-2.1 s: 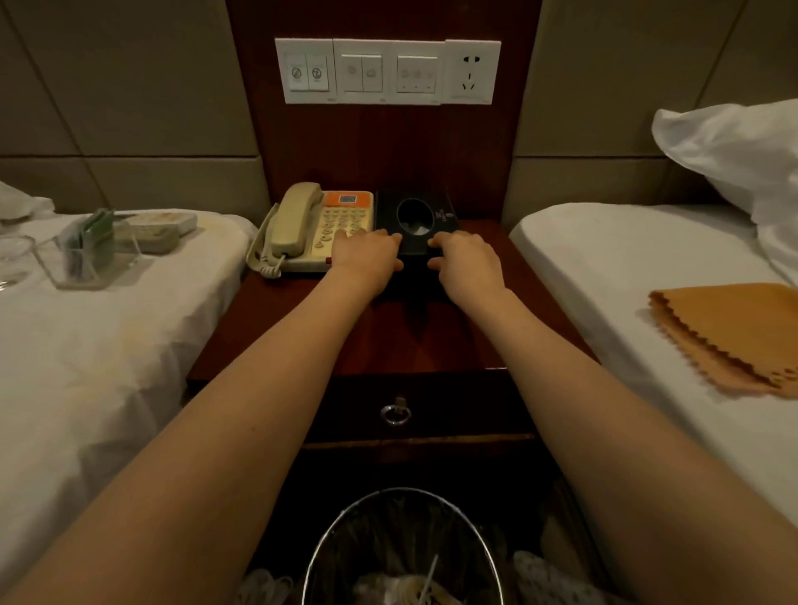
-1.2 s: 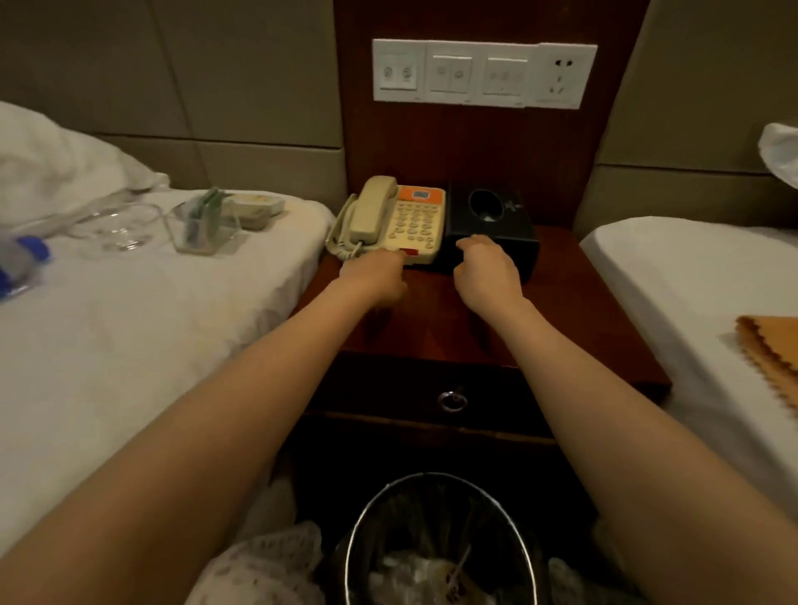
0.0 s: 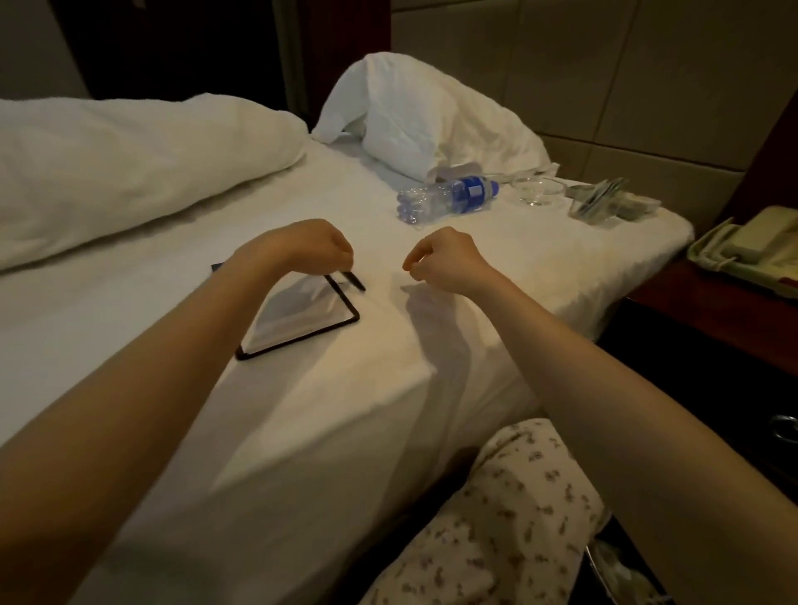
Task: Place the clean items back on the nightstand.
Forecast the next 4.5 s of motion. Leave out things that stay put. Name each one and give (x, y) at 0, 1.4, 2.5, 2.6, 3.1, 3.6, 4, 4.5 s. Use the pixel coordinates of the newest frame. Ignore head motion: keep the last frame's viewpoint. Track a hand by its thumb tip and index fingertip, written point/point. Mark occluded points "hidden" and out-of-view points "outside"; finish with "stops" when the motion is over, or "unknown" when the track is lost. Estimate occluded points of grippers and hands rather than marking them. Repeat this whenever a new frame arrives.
black notepad holder with white paper: (297, 312) (413, 265) outside outside outside outside outside outside
black pen: (353, 279) (447, 254) outside outside outside outside outside outside
left hand: (349, 261)/(351, 257) (374, 257)/(390, 256) outside outside outside outside outside outside
right hand: (413, 266)/(403, 262) (455, 272)/(459, 271) outside outside outside outside outside outside

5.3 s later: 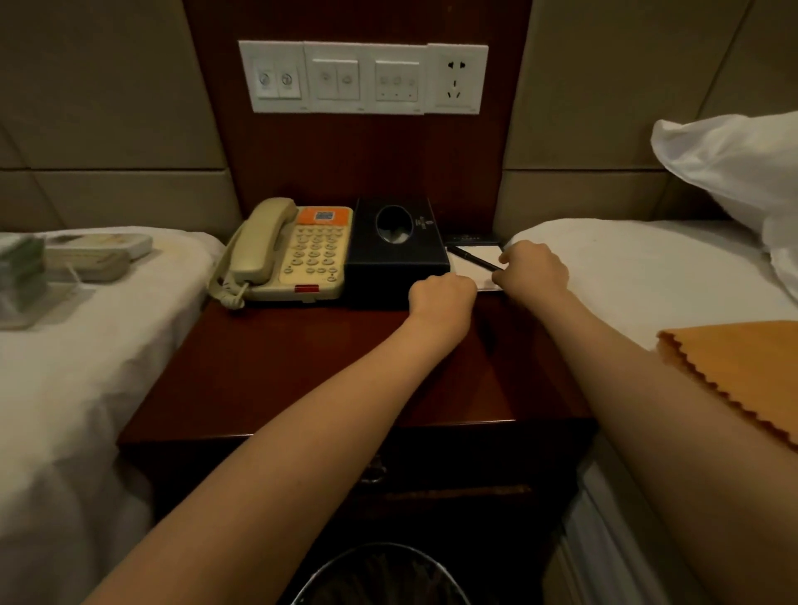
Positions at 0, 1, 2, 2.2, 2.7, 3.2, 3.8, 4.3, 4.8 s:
water bottle with blue label: outside outside outside outside outside (302, 289) (533, 254) (536, 234) (539, 233)
left hand: (450, 295)/(457, 284) outside outside outside outside (308, 425)/(303, 365) (534, 355)/(502, 298) (533, 321)/(500, 272) (518, 318)/(484, 278)
right hand: (500, 271)/(507, 258) (4, 395)/outside outside outside outside (245, 330)/(283, 330) (496, 296)/(533, 271) (506, 273)/(533, 252) (528, 286)/(568, 264)

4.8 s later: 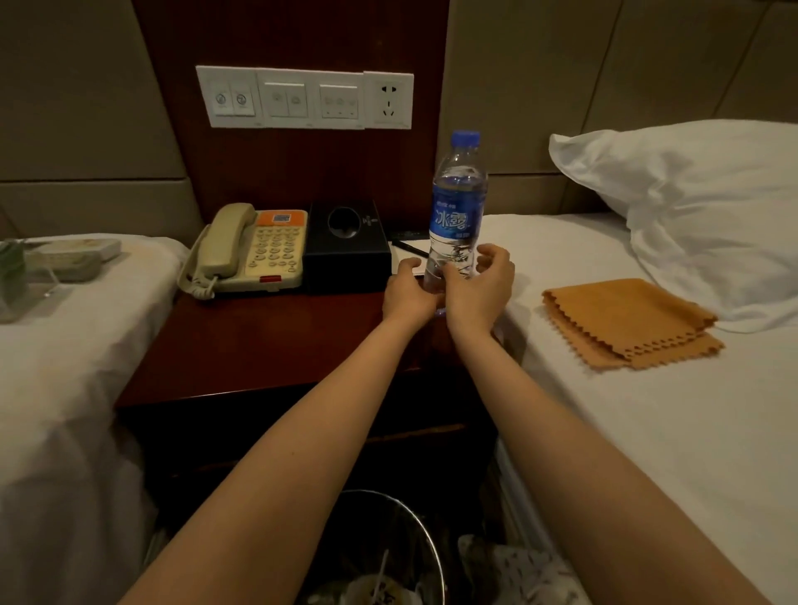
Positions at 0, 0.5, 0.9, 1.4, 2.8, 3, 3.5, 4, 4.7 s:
clear glass ashtray: outside outside outside outside (181, 286) (260, 293) (311, 321) (308, 322) (323, 314)
clear holder with green packets: (17, 282) (17, 282) (17, 282) (13, 277) (285, 289) (349, 297) (377, 308) (368, 306) (393, 274)
left hand: (445, 290)/(419, 261) (267, 282)/(252, 261) (59, 299)/(54, 273) outside (148, 288)/(152, 284) (228, 303)/(233, 291) (290, 325)/(288, 318) (290, 325)/(289, 319) (304, 323)/(305, 314)
right hand: (448, 263)/(477, 245) (306, 287)/(305, 276) (120, 302)/(116, 292) outside/(27, 268) (294, 276)/(307, 278) (360, 291)/(372, 293) (379, 311)/(399, 296) (374, 335)/(363, 295) (375, 293)/(377, 277)

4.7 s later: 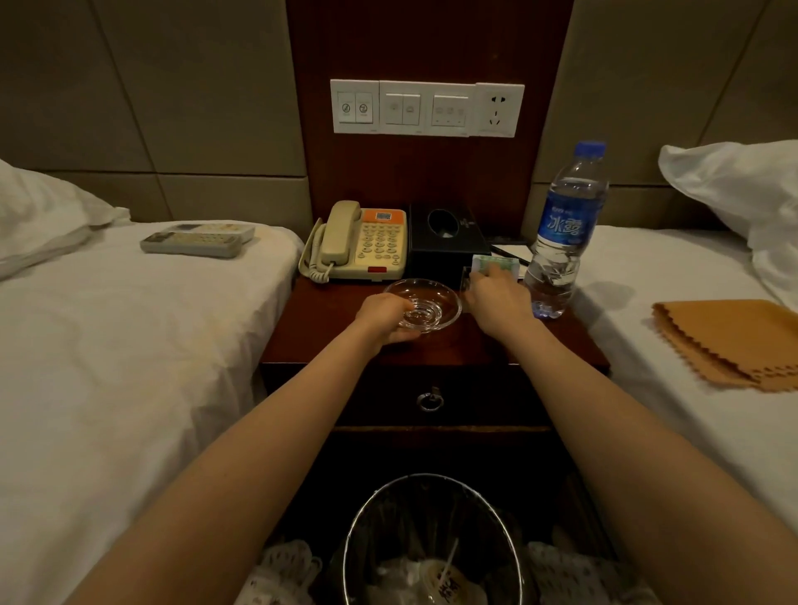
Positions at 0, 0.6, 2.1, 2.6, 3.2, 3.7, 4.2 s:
gray remote control: (191, 244) (191, 244) hidden (243, 274) (321, 303) (330, 319) (328, 315)
white remote control: (211, 231) (211, 231) (206, 234) (233, 237) (333, 277) (358, 306) (362, 308)
right hand: (476, 290)/(476, 276) (474, 292)/(477, 262) (208, 244)/(228, 247) (239, 258)/(247, 264) (320, 295)/(328, 298) (335, 320)/(350, 331) (342, 316)/(386, 326)

